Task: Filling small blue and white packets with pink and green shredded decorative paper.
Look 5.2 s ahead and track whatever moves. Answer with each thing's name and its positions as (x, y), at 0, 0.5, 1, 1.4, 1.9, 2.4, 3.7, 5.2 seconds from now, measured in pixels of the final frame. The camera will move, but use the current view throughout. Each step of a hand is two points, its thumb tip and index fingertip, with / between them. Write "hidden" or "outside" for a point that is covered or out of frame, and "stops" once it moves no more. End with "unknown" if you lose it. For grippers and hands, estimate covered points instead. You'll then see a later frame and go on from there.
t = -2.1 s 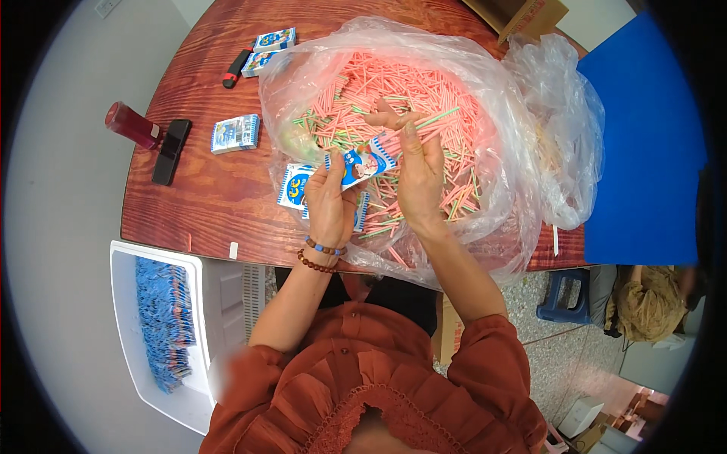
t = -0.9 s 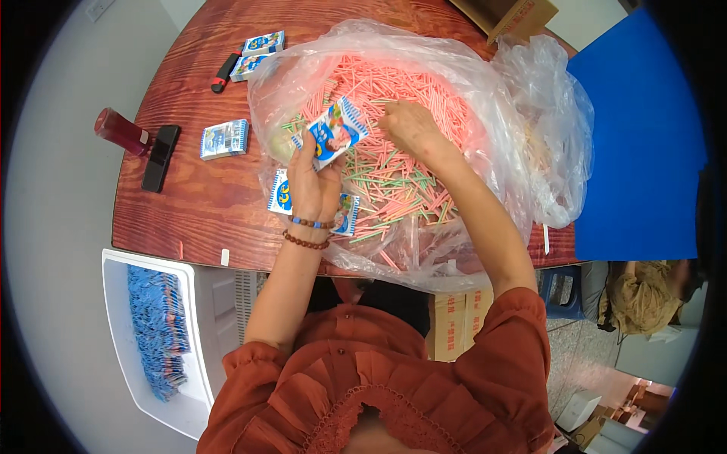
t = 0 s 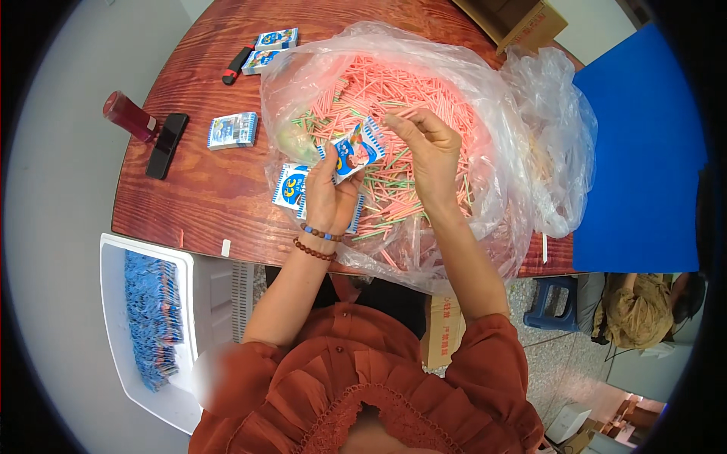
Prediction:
blue and white packet: (354, 150) (329, 147) (284, 144) (230, 142) stops
blue and white packet: (350, 211) (350, 211) (350, 211) (350, 211) (350, 211) (332, 194) (323, 187) (313, 186)
left hand: (327, 145)/(345, 144) (307, 144)/(324, 135) (262, 154)/(279, 135) (205, 180)/(216, 165) (305, 190)/(291, 181) (310, 191)/(301, 189) (295, 173)/(314, 175) (279, 180)/(299, 181)
right hand: (393, 122)/(389, 120) (356, 127)/(346, 122) (309, 133)/(302, 136) (238, 126)/(243, 131) (329, 161)/(336, 155) (349, 191)/(358, 180) (352, 198)/(351, 180) (370, 94)/(374, 95)

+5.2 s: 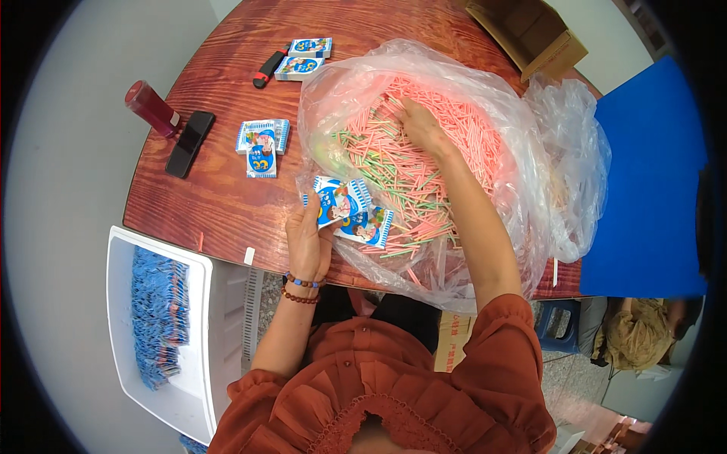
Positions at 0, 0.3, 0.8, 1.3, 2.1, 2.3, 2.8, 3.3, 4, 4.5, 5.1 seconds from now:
blue and white packet: (340, 201) (344, 202) (371, 181) (369, 186) (368, 178) (356, 178) (353, 184) (347, 185) (319, 177) (270, 177) (251, 165)
bunch of pink and green paper sticks: (394, 106) (400, 109) (441, 150) (414, 167) hidden hidden hidden hidden hidden hidden hidden
left hand: (311, 194)/(331, 196) (314, 194)/(333, 195) (335, 173)/(358, 176) (338, 173)/(363, 171) (335, 171)/(356, 163) (325, 172)/(347, 164) (324, 175)/(336, 159) (315, 177)/(333, 162) (294, 178)/(312, 164) (252, 190)/(261, 179) (269, 184)/(243, 169)
right hand: (399, 113)/(402, 114) (400, 110)/(401, 116) (444, 141)/(418, 138) (403, 161)/(383, 144) (400, 165)/(396, 126) (434, 145)/(431, 134) (450, 145)/(451, 143) (377, 165)/(374, 159) (345, 165)/(334, 152) (287, 161)/(294, 168) (353, 174)/(358, 166)

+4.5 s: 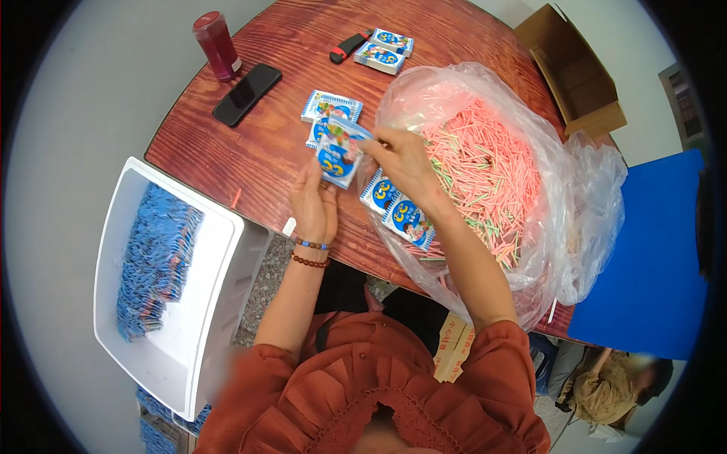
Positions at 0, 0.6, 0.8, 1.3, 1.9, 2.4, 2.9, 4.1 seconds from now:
blue and white packet: (341, 152) (315, 134) (322, 133) stops
blue and white packet: (410, 221) (410, 221) (410, 221) (404, 218) (403, 201) (402, 210) (404, 207) (388, 196)
left hand: (313, 160)/(323, 151) (327, 158)/(303, 135) (329, 155)/(303, 128) (331, 152)/(302, 117) (417, 201)/(415, 193) (403, 200)/(406, 196) (394, 188)/(404, 190) (377, 189)/(390, 190)
right hand: (364, 142)/(365, 151) (418, 174)/(422, 168) (431, 217)/(441, 205) (425, 216)/(433, 215) (437, 206)/(434, 204) (435, 211)/(442, 226) (434, 230)/(437, 218) (469, 173)/(467, 165)

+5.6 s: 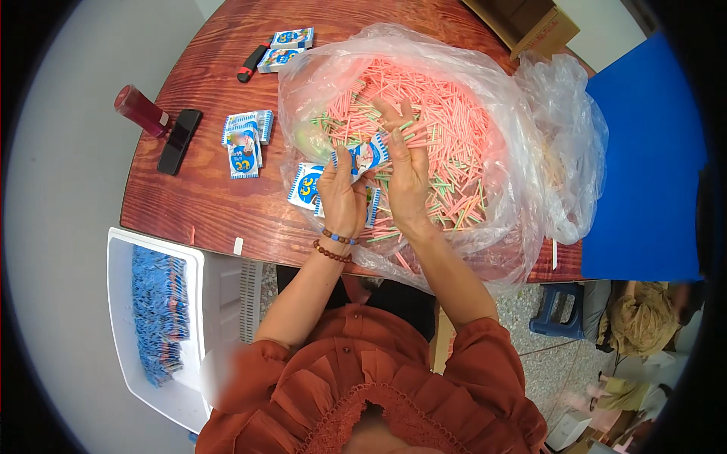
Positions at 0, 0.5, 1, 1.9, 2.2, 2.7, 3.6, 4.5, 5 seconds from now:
blue and white packet: (363, 157) (377, 144) (354, 137) (247, 165) stops
blue and white packet: (368, 207) (368, 207) (368, 207) (368, 207) (368, 207) (368, 207) (359, 186) (366, 196) (356, 191)
left hand: (340, 149)/(356, 151) (351, 138)/(369, 133) (331, 141)/(346, 129) (254, 172)/(252, 159) (261, 182)/(235, 169) (272, 181)/(242, 165) (322, 180)/(322, 171) (326, 189)/(328, 182) (312, 183)/(327, 183)
right hand: (400, 129)/(377, 111) (416, 118)/(396, 98) (375, 147)/(371, 136) (261, 155)/(263, 150) (258, 141)/(265, 132) (365, 194)/(376, 184) (362, 177)/(362, 178) (365, 189)/(358, 186) (375, 198)/(375, 189)

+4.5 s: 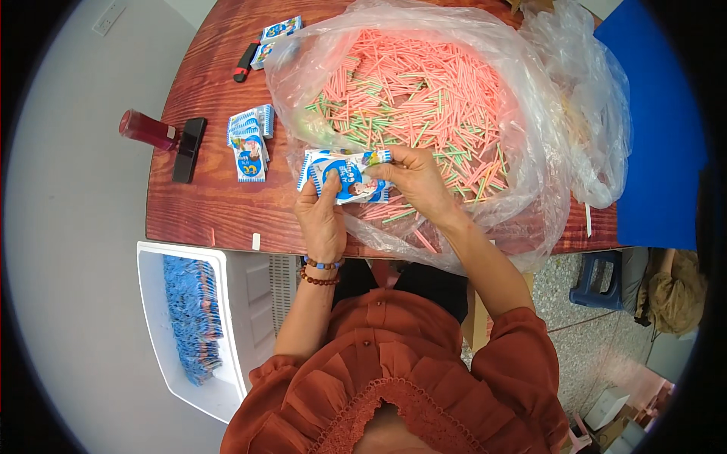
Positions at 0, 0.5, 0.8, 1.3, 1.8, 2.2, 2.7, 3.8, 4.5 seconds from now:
blue and white packet: (352, 177) (346, 174) (352, 183) (346, 177) (343, 174) (342, 176) (345, 154) (360, 148) (362, 150)
bunch of pink and green paper sticks: hidden hidden hidden hidden hidden (418, 82) (433, 71) (422, 93) (410, 107)
left hand: (330, 174)/(332, 167) (314, 170)/(331, 168) (322, 170)/(339, 168) (308, 177)/(322, 168) (309, 173)/(321, 167) (311, 173)/(322, 166) (317, 157)/(334, 154) (324, 153)/(348, 154) (330, 151)/(352, 150)
right hand: (369, 168)/(363, 166) (378, 177)/(377, 167) (383, 204)/(374, 189) (423, 106)/(422, 101) (416, 100)/(422, 95) (413, 82)/(413, 86) (433, 56)/(421, 62) (435, 78)/(425, 73) (407, 100)/(387, 95)

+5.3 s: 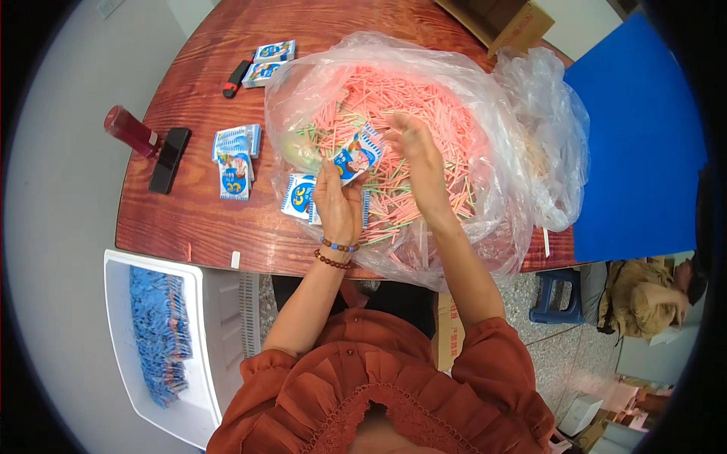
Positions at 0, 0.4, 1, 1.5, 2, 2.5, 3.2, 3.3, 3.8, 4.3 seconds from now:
blue and white packet: (357, 155) (352, 153) (227, 190) (230, 190) (236, 186) stops
blue and white packet: (362, 207) (362, 207) (362, 207) (362, 207) (341, 204) (329, 194) (334, 194) (334, 196) (332, 201) (329, 207)
left hand: (324, 162)/(345, 157) (329, 164)/(339, 158) (229, 200)/(221, 191) (247, 201)/(217, 184) (248, 200)/(225, 181) (310, 190)/(297, 184) (315, 185)/(318, 178) (316, 190)/(318, 182) (309, 192)/(320, 190) (303, 193)/(320, 192)
right hand: (395, 139)/(389, 117) (383, 154)/(374, 154) (249, 170)/(254, 174) (320, 165)/(322, 153) (351, 195)/(359, 189) (342, 186)/(345, 175) (351, 191)/(348, 186) (353, 194)/(350, 189) (361, 188)/(354, 192) (351, 223)/(352, 211)

